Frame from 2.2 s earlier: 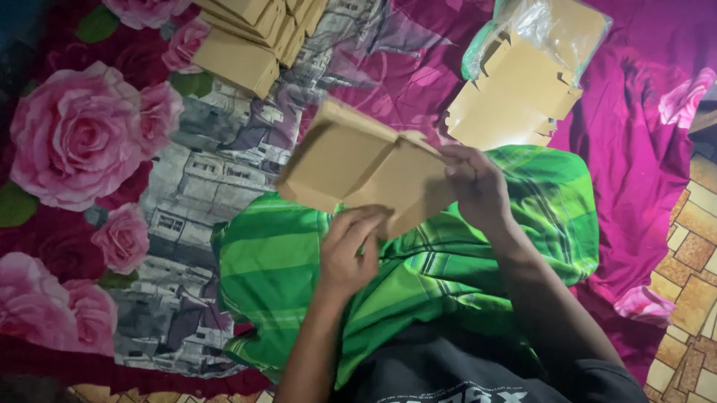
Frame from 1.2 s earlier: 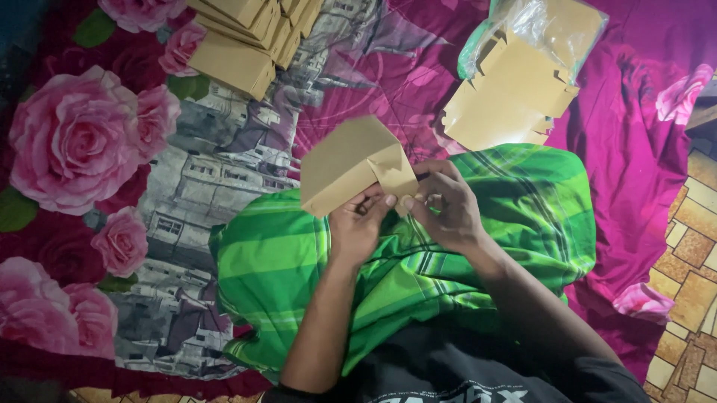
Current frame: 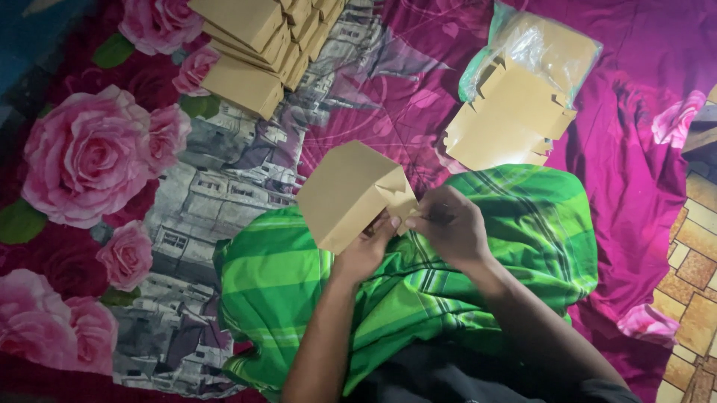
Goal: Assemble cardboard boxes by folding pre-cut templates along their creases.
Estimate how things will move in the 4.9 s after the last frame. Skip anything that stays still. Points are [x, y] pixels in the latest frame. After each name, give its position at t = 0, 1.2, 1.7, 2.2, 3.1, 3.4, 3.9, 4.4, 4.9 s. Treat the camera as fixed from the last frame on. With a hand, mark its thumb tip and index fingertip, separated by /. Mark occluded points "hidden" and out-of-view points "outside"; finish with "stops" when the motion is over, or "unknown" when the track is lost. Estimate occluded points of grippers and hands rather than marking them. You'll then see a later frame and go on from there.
brown cardboard box: [354, 195] [365, 200] [366, 218] [350, 212] [342, 181] [418, 164] [393, 137] [386, 146] [391, 160]
left hand: [401, 219]/[402, 222] [390, 239]/[384, 228] [383, 216]/[381, 221] [377, 217]/[380, 224] [387, 217]/[393, 206] [377, 198]/[384, 195] [362, 181]/[334, 150] [365, 174]/[355, 161] [360, 174]/[358, 165]
right hand: [408, 220]/[421, 205] [408, 200]/[404, 186] [397, 215]/[405, 202] [393, 231]/[396, 193] [416, 231]/[430, 177] [507, 134]/[483, 96] [434, 141]/[436, 142] [421, 166]/[427, 158] [418, 169]/[434, 161]

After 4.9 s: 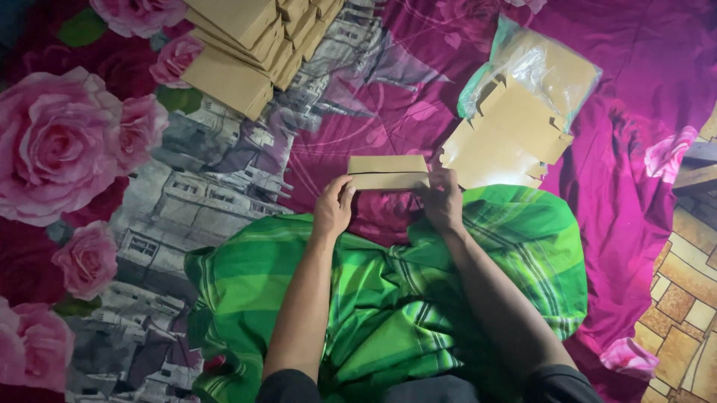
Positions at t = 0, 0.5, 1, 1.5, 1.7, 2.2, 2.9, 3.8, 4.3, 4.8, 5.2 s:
brown cardboard box: [388, 172] [388, 172] [388, 172] [390, 193] [389, 193] [387, 199] [322, 119] [215, 73] [212, 66] stops
pre-cut brown cardboard template: [505, 138] [505, 138] [505, 138] [505, 138] [505, 138] [505, 138] [505, 138] [505, 138] [505, 138] [527, 123] [572, 34]
left hand: [354, 185]/[352, 175] [354, 189]/[355, 177] [350, 183]/[343, 160] [358, 188]/[356, 176] [354, 185]/[356, 174] [353, 181]/[354, 174] [285, 154]/[306, 164] [354, 186]/[352, 187] [360, 190]/[355, 186] [361, 201]/[357, 197] [362, 198]/[360, 192]
right hand: [414, 183]/[432, 175] [425, 191]/[427, 177] [424, 186]/[427, 160] [423, 179]/[427, 167] [421, 176]/[417, 166] [420, 176]/[419, 169] [340, 151]/[350, 108] [252, 72]/[254, 81] [436, 178]/[462, 135] [493, 144]/[497, 147] [537, 88]/[547, 84]

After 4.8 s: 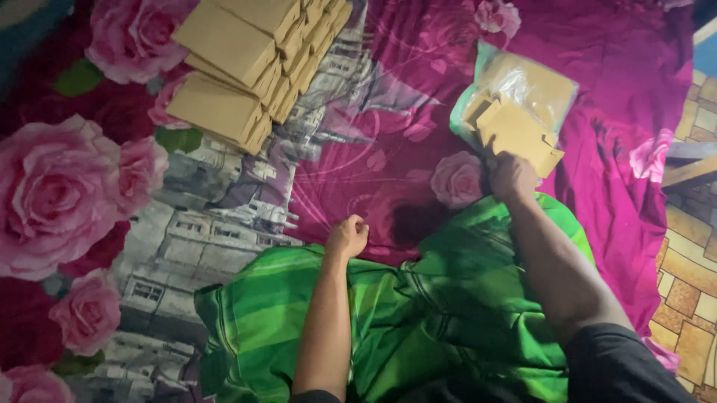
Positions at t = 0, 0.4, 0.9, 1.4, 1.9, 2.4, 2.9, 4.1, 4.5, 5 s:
pre-cut brown cardboard template: [518, 140] [552, 58] [374, 182] [365, 186] [364, 185] [364, 181] [364, 180] [361, 183] stops
left hand: [368, 228]/[363, 224] [369, 225]/[365, 219] [338, 237]/[338, 204] [352, 236]/[350, 233] [384, 235]/[386, 219] [392, 250]/[368, 221] [356, 234]/[347, 221] [346, 203]/[341, 189] [379, 209]/[370, 187] [387, 210]/[367, 186]
right hand: [490, 162]/[494, 165] [530, 109]/[538, 105] [374, 236]/[377, 237] [400, 222]/[396, 212] [399, 222]/[400, 218] [401, 244]/[394, 213] [414, 227]/[411, 205] [393, 180]/[389, 175] [380, 197]/[368, 182] [383, 210]/[383, 175]

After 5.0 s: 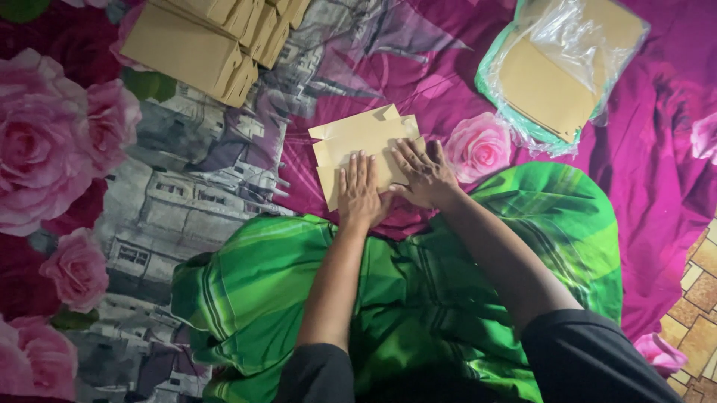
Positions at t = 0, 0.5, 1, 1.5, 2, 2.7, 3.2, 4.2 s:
pre-cut brown cardboard template: [367, 154] [371, 156] [369, 156] [367, 156] [378, 182] [384, 120] [400, 111] [373, 149]
left hand: [393, 190]/[372, 158] [371, 207]/[331, 178] [390, 199]/[380, 169] [381, 196]/[365, 161] [357, 208]/[376, 211] [351, 180]/[353, 152] [383, 186]/[391, 175] [340, 203]/[343, 197]
right hand: [388, 190]/[391, 148] [416, 194]/[427, 150] [402, 195]/[387, 164] [408, 182]/[415, 143] [453, 142]/[450, 135] [420, 148]/[421, 143] [399, 175]/[400, 165] [370, 211]/[369, 204]

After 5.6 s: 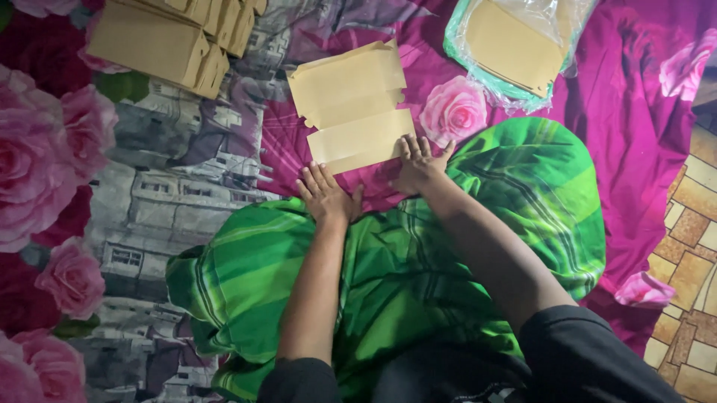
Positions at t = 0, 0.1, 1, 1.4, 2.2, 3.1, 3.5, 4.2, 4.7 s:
pre-cut brown cardboard template: [353, 106] [352, 106] [353, 103] [352, 109] [355, 140] [358, 142] [361, 144] [362, 119] [358, 104]
left hand: [365, 189]/[321, 167] [365, 190]/[323, 165] [359, 183]/[338, 159] [342, 171]/[337, 160] [323, 154]/[324, 152] [360, 165]/[342, 139] [325, 183]/[310, 153] [352, 161]/[347, 166] [346, 136]/[332, 130]
right hand: [389, 183]/[399, 140] [390, 171]/[392, 135] [384, 180]/[397, 143] [400, 156]/[390, 152] [380, 147]/[378, 129] [374, 166]/[368, 126] [412, 159]/[398, 119] [401, 127]/[403, 124] [354, 185]/[350, 173]

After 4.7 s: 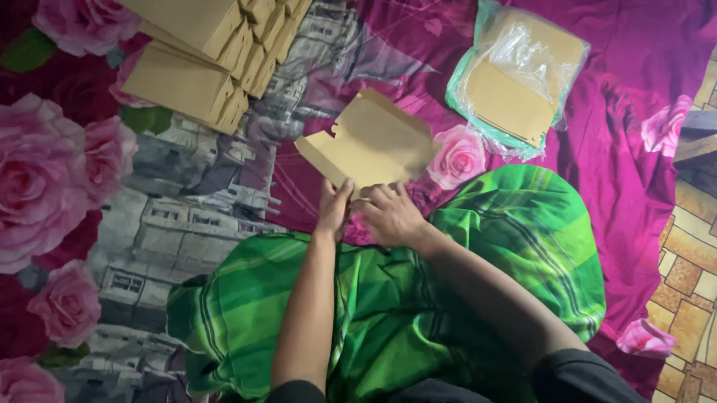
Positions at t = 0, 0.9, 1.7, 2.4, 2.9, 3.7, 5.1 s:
pre-cut brown cardboard template: [370, 146] [380, 152] [387, 148] [390, 146] [380, 163] [378, 166] [360, 174]
left hand: [357, 174]/[342, 167] [338, 221]/[342, 203] [351, 207]/[344, 206] [358, 219]/[364, 199] [348, 219]/[352, 213] [348, 219]/[347, 211] [365, 210]/[352, 202]
right hand: [363, 220]/[360, 209] [377, 224]/[364, 191] [381, 222]/[373, 189] [381, 205]/[375, 198] [377, 211]/[371, 200] [387, 210]/[386, 193] [384, 216]/[378, 197]

